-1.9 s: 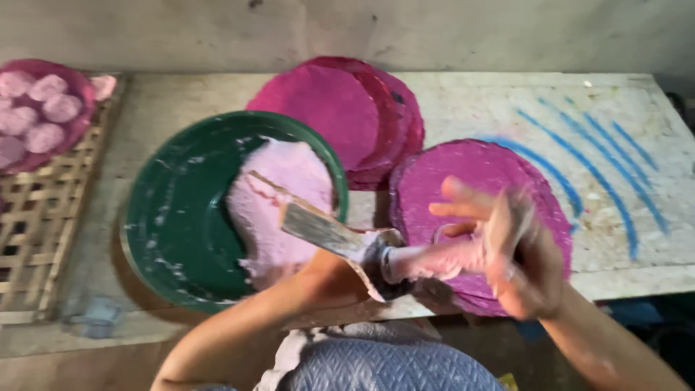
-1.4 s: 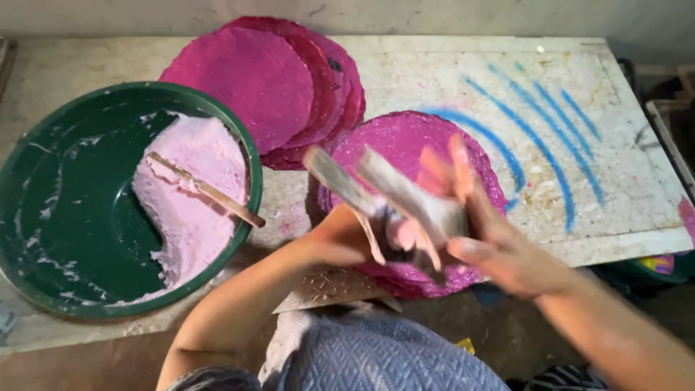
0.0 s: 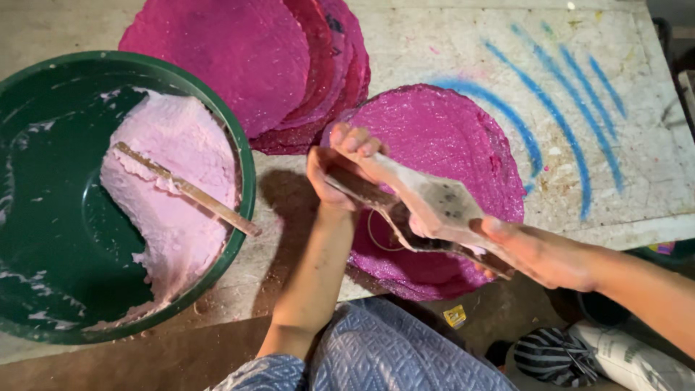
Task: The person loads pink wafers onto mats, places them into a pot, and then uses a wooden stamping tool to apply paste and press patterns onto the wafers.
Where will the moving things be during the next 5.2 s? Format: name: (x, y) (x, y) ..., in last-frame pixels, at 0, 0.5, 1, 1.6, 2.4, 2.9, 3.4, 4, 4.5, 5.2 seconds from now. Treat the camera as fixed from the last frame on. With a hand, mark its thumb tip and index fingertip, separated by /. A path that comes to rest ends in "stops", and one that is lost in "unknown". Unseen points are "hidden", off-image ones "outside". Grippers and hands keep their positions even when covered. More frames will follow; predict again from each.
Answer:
wooden dough press with brass nozzle: (432, 212) (430, 211) (404, 200) (425, 199) (520, 177) (512, 171) (418, 175) (401, 165) (382, 173) (388, 156)
thin ring mold: (389, 229) (389, 229) (389, 229) (389, 229) (392, 230) (376, 185) (375, 194) stops
left hand: (310, 153)/(337, 143) (328, 145)/(343, 148) (299, 126)/(318, 131) (326, 124)/(343, 129) (391, 262)/(383, 186) (376, 198)/(353, 133) (297, 99)/(330, 113) (296, 112)/(316, 125) (281, 110)/(304, 126) (289, 86)/(323, 89)
right hand: (488, 219)/(472, 223) (473, 219)/(482, 266) (444, 214)/(448, 251) (465, 209)/(471, 247) (583, 228)/(498, 209) (573, 221)/(495, 215) (460, 169)/(451, 214) (435, 166)/(445, 194) (420, 174)/(426, 202) (430, 164)/(426, 185)

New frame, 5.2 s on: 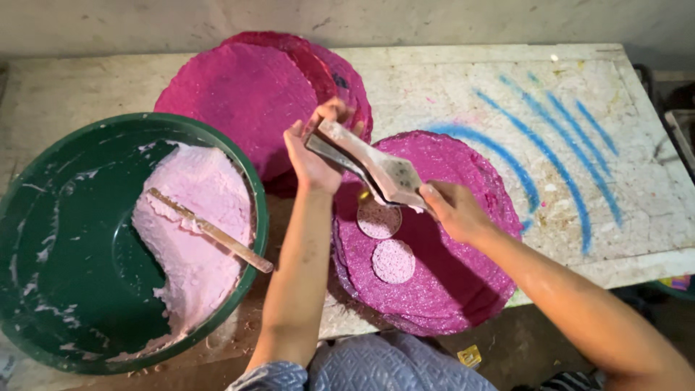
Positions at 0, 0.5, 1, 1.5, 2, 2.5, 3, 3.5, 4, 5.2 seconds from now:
wooden dough press with brass nozzle: (387, 179) (514, 194) (557, 223) outside outside (2, 250) outside outside (47, 272) (65, 219)
wooden spatula stick: (210, 230) (210, 230) (210, 230) (210, 230) (210, 230) (210, 230) (202, 229) (217, 306) (163, 262) (155, 267)
thin ring mold: (379, 218) (380, 221) (400, 172) (391, 176) stops
left hand: (299, 123)/(327, 125) (374, 246)/(377, 185) (407, 206)/(397, 133) (420, 390)/(448, 341) (190, 370)/(214, 341) (75, 276)/(70, 251) (46, 264)/(26, 243) (29, 261)/(12, 235) (138, 281)/(134, 240) (114, 223)/(110, 192)
right hand: (425, 185)/(424, 206) (543, 229)/(488, 231) (565, 261)/(509, 255) outside/(474, 353) outside/(429, 379) (178, 245)/(158, 188) (212, 239)/(185, 230) (236, 314)/(209, 303) (169, 295)/(179, 274) (168, 346)/(147, 295)

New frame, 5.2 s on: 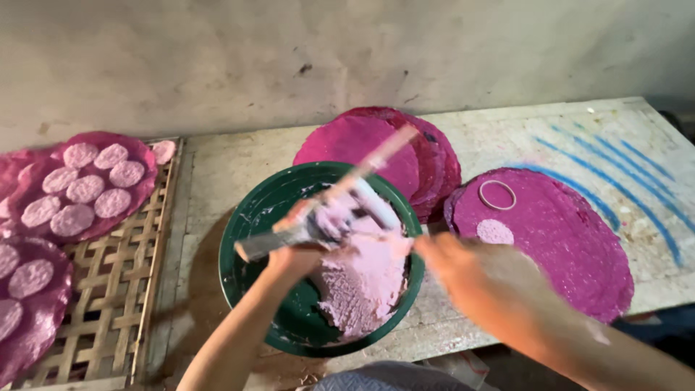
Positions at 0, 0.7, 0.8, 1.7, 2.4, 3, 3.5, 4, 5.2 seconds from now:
wooden dough press with brass nozzle: (329, 215) (322, 187) (314, 183) (373, 307) (399, 203) (401, 167) (370, 164) stops
wooden spatula stick: (400, 243) (376, 241) (376, 250) hidden (351, 301) stops
purple ice pop tube: hidden hidden hidden (221, 338) (221, 338) (225, 345) (195, 327) (195, 343) (234, 343)
left hand: (333, 229)/(326, 207) (331, 199)/(318, 172) (322, 192)/(308, 172) (383, 318)/(388, 303) (302, 278)/(273, 241) (230, 361)/(236, 344) (205, 340)/(211, 320) (199, 351)/(207, 332) (240, 355)/(243, 332)
right hand: (455, 280)/(424, 250) (394, 259)/(388, 243) (392, 270)/(385, 254) (417, 318)/(416, 291) (436, 266)/(413, 242) (405, 178)/(421, 154) (251, 335)/(246, 319) (215, 351)/(218, 334) (258, 353)/(264, 347)

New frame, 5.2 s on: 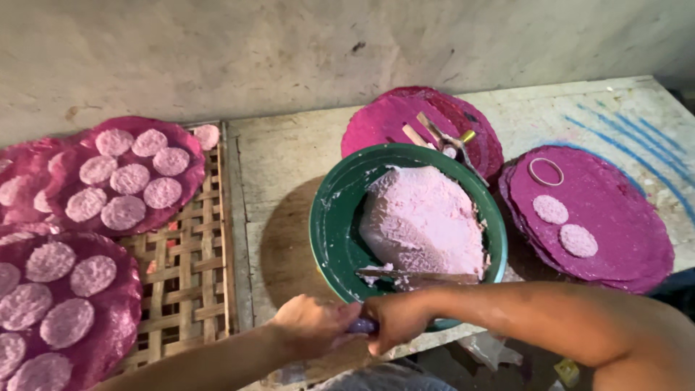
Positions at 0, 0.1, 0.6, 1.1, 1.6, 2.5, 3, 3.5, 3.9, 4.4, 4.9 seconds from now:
purple ice pop tube: (363, 325) (367, 307) (398, 266) (432, 280) (432, 288) (438, 291) (409, 273) (272, 288) (289, 367) (267, 333) (267, 333)
yellow ice pop tube: (361, 325) (361, 325) (361, 325) (361, 325) (361, 325) (361, 325) (361, 325) (361, 325) (361, 325) (361, 325) (343, 331)
left hand: (355, 336)/(348, 315) (361, 321)/(353, 304) (399, 279)/(385, 265) (418, 294)/(414, 284) (417, 295)/(410, 287) (416, 310)/(418, 295) (409, 287)/(396, 293) (274, 308)/(273, 290) (306, 384)/(288, 352) (320, 319)/(320, 297) (312, 330)/(315, 313)
right hand: (370, 333)/(371, 327) (365, 313)/(364, 297) (400, 272)/(389, 260) (418, 309)/(410, 296) (435, 301)/(439, 298) (443, 326)/(430, 318) (415, 282)/(406, 255) (410, 315)/(384, 288) (312, 360)/(294, 331) (401, 353)/(391, 338) (431, 367)/(413, 359)

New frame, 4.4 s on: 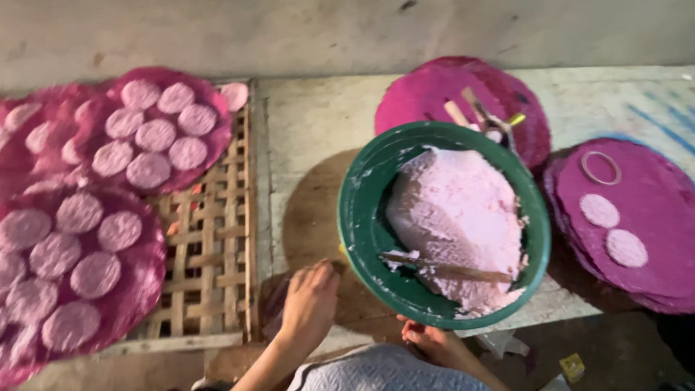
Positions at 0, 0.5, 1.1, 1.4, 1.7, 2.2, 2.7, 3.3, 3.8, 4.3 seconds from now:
yellow ice pop tube: (343, 250) (352, 309) (433, 220) (476, 227) (471, 234) (448, 264) (470, 227) (471, 299) (448, 226) (456, 262)
left hand: (332, 294)/(334, 273) (322, 303)/(326, 286) (415, 240)/(416, 222) (471, 246)/(461, 231) (472, 235)/(468, 247) (449, 273)/(433, 259) (457, 230)/(461, 250) (458, 289)/(449, 275) (443, 221)/(449, 235) (448, 275)/(436, 256)
right hand: (408, 336)/(400, 319) (442, 360)/(423, 348) (442, 221)/(440, 207) (482, 228)/(482, 224) (473, 228)/(479, 228) (450, 275)/(449, 276) (460, 205)/(460, 196) (454, 321)/(456, 319) (455, 220)/(460, 217) (446, 277)/(441, 278)

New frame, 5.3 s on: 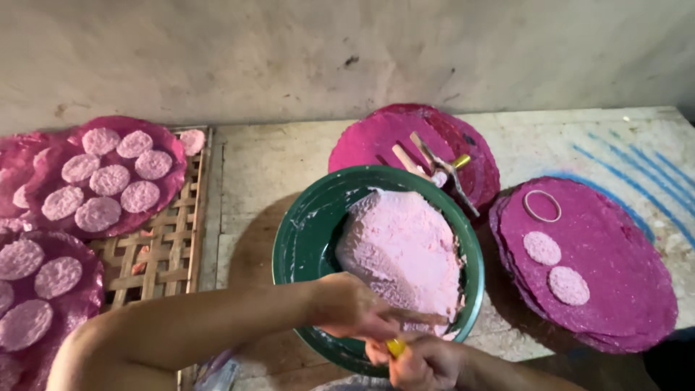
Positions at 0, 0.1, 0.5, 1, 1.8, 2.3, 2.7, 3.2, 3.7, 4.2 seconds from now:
yellow ice pop tube: (395, 345) (388, 319) (391, 288) (406, 325) (377, 256) (380, 274) (380, 278) (192, 287) (184, 312) (256, 312)
left hand: (373, 343)/(382, 333) (381, 324)/(386, 315) (391, 284)/(390, 297) (402, 335)/(402, 310) (368, 251)/(375, 268) (374, 282)/(367, 269) (380, 289)/(372, 274) (180, 328)/(174, 318) (198, 300)/(182, 280) (500, 351)/(505, 326)
right hand: (407, 364)/(386, 356) (395, 333)/(377, 324) (389, 286)/(400, 270) (396, 352)/(396, 346) (393, 266)/(387, 243) (380, 274)/(382, 276) (381, 301)/(374, 289) (453, 263)/(462, 244) (530, 296)/(533, 280) (444, 206)/(462, 184)

